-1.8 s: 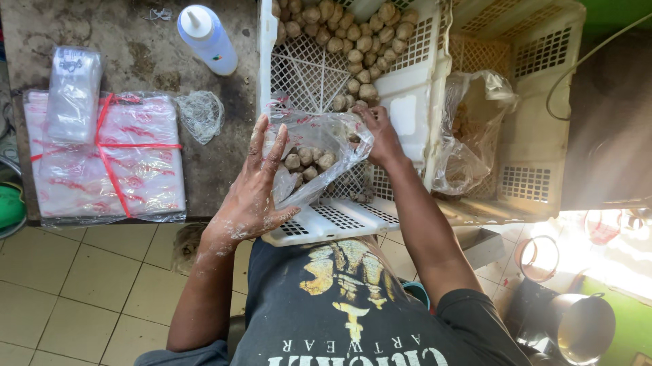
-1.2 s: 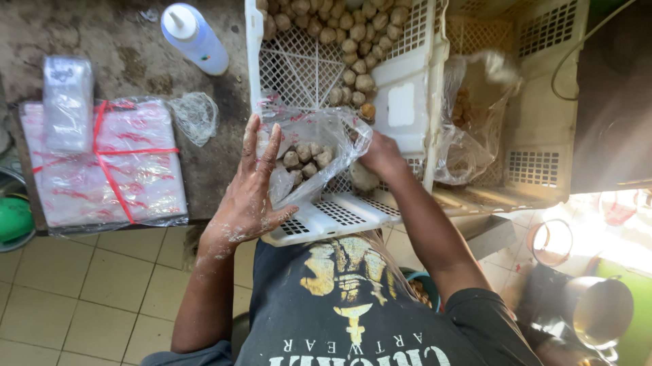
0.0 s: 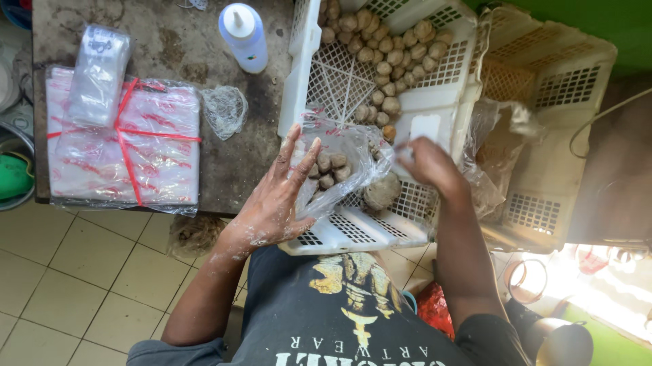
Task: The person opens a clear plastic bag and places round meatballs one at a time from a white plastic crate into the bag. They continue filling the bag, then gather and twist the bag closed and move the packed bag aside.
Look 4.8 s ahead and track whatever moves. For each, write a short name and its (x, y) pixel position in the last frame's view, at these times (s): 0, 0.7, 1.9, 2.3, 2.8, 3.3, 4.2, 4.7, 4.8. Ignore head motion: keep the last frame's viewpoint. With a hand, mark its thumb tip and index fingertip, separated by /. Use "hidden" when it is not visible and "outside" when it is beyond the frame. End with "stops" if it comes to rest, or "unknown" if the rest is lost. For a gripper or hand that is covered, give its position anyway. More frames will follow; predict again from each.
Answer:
handful of meatballs: hidden hidden hidden (375, 109) (334, 168) hidden hidden hidden hidden
handful of meatballs: hidden hidden hidden hidden hidden hidden (370, 142) (321, 173) hidden
left hand: (312, 223)/(318, 141) (309, 222)/(312, 137) (306, 217)/(310, 132) (307, 216)/(310, 130) (308, 222)/(308, 137) stops
right hand: (397, 156)/(398, 150) (386, 123)/(386, 111) (364, 104)/(374, 77) (368, 98)/(378, 81) (314, 182)/(314, 150) (375, 86)/(397, 62) (372, 132)/(356, 121) (325, 179)/(321, 152) (347, 147)/(342, 127)

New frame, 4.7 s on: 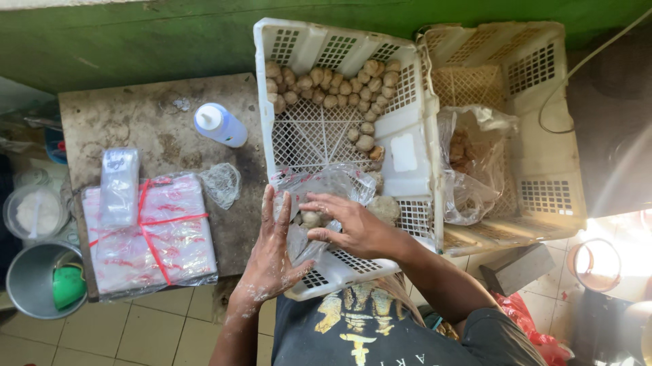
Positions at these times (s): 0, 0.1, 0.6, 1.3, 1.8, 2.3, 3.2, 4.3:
handful of meatballs: hidden hidden hidden (338, 193) (316, 202) hidden hidden hidden
left hand: (313, 265)/(286, 191) (312, 265)/(286, 192) (310, 262)/(283, 189) (311, 263)/(287, 191) (313, 263)/(286, 190) (309, 259)/(282, 186) (310, 252)/(282, 180) (309, 252)/(285, 181)
right hand: (317, 222)/(308, 199) (329, 188)/(322, 171) (345, 145)/(352, 126) (333, 190)/(325, 186) (320, 181)/(320, 179) (374, 96)/(382, 64) (350, 113)/(367, 87) (344, 121)/(347, 107)

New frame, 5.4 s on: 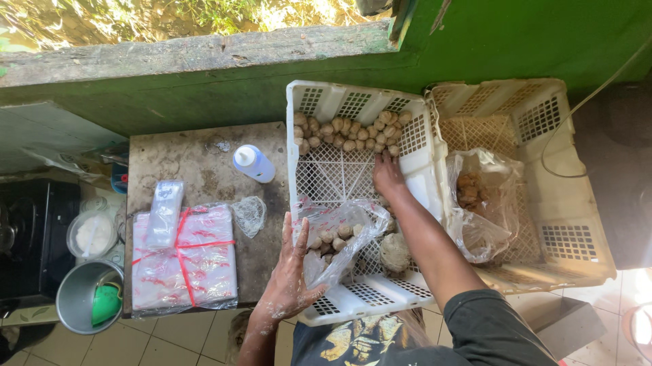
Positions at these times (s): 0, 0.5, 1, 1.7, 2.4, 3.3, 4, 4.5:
handful of meatballs: hidden hidden hidden hidden (373, 158) (395, 180) (401, 251) hidden
right hand: (375, 166)/(374, 149) (372, 173)/(377, 158) (330, 248)/(319, 227) (371, 161)/(389, 132) (363, 149)/(387, 136) (398, 165)/(385, 171) (403, 232)/(384, 228) (400, 172)/(397, 167)

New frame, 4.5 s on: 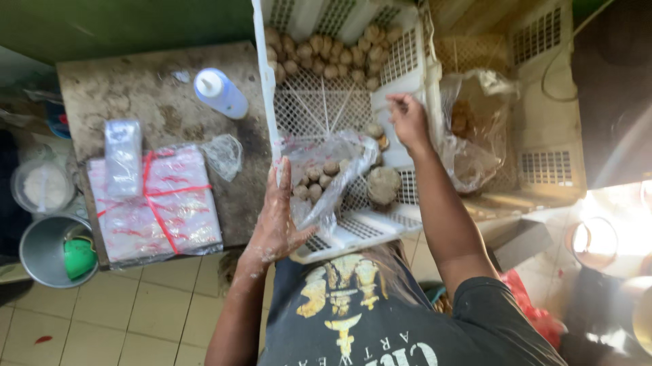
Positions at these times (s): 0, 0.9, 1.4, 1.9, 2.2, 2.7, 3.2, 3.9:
round meatball: hidden hidden hidden (356, 87) (313, 174) hidden hidden hidden
right hand: (386, 98)/(384, 93) (317, 178)/(309, 162) (355, 88)/(369, 57) (347, 82)/(351, 70) (315, 182)/(302, 169) (359, 52)/(370, 18) (341, 85)/(353, 47) (351, 134)/(354, 114)

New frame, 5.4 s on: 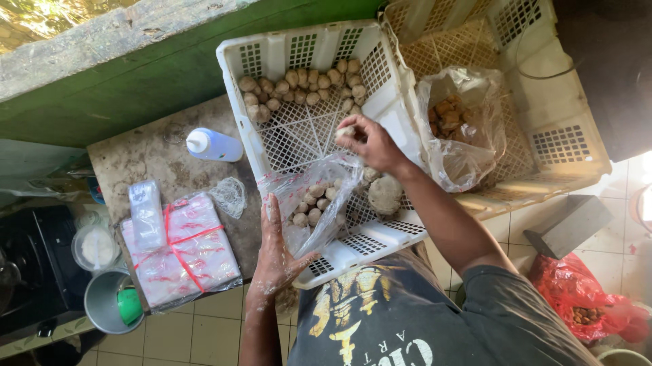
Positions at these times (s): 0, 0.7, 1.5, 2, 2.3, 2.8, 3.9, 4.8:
round meatball: hidden hidden hidden (364, 159) (341, 159) hidden hidden hidden
handful of meatballs: hidden hidden hidden hidden hidden (344, 103) (340, 114) (309, 203)
right hand: (331, 152)/(331, 141) (350, 122)/(346, 99) (352, 129)/(352, 129) (373, 156)/(359, 144) (335, 170)/(334, 154) (334, 107)/(343, 80) (328, 118)/(336, 95) (302, 201)/(296, 192)

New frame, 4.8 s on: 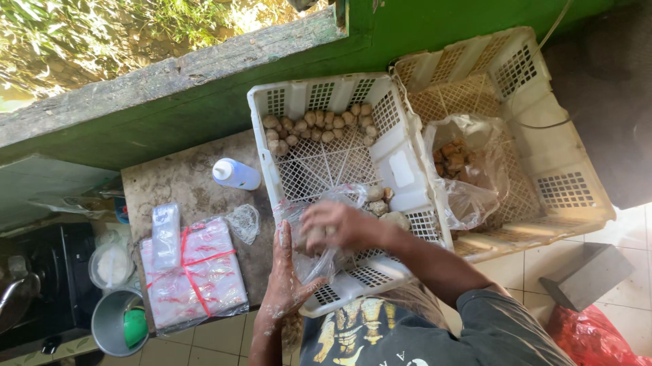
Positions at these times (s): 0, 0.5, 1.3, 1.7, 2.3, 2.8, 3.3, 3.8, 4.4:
round meatball: hidden (348, 146) (339, 145) (329, 244) hidden hidden hidden hidden hidden
round meatball: hidden hidden hidden hidden hidden hidden (333, 150) (313, 244) hidden
right hand: (313, 233)/(308, 223) (356, 146)/(356, 123) (328, 149)/(331, 139) (321, 253)/(301, 227) (348, 149)/(355, 133) (341, 143)/(360, 114) (319, 149)/(322, 138) (314, 253)/(300, 232) (315, 147)/(321, 131)

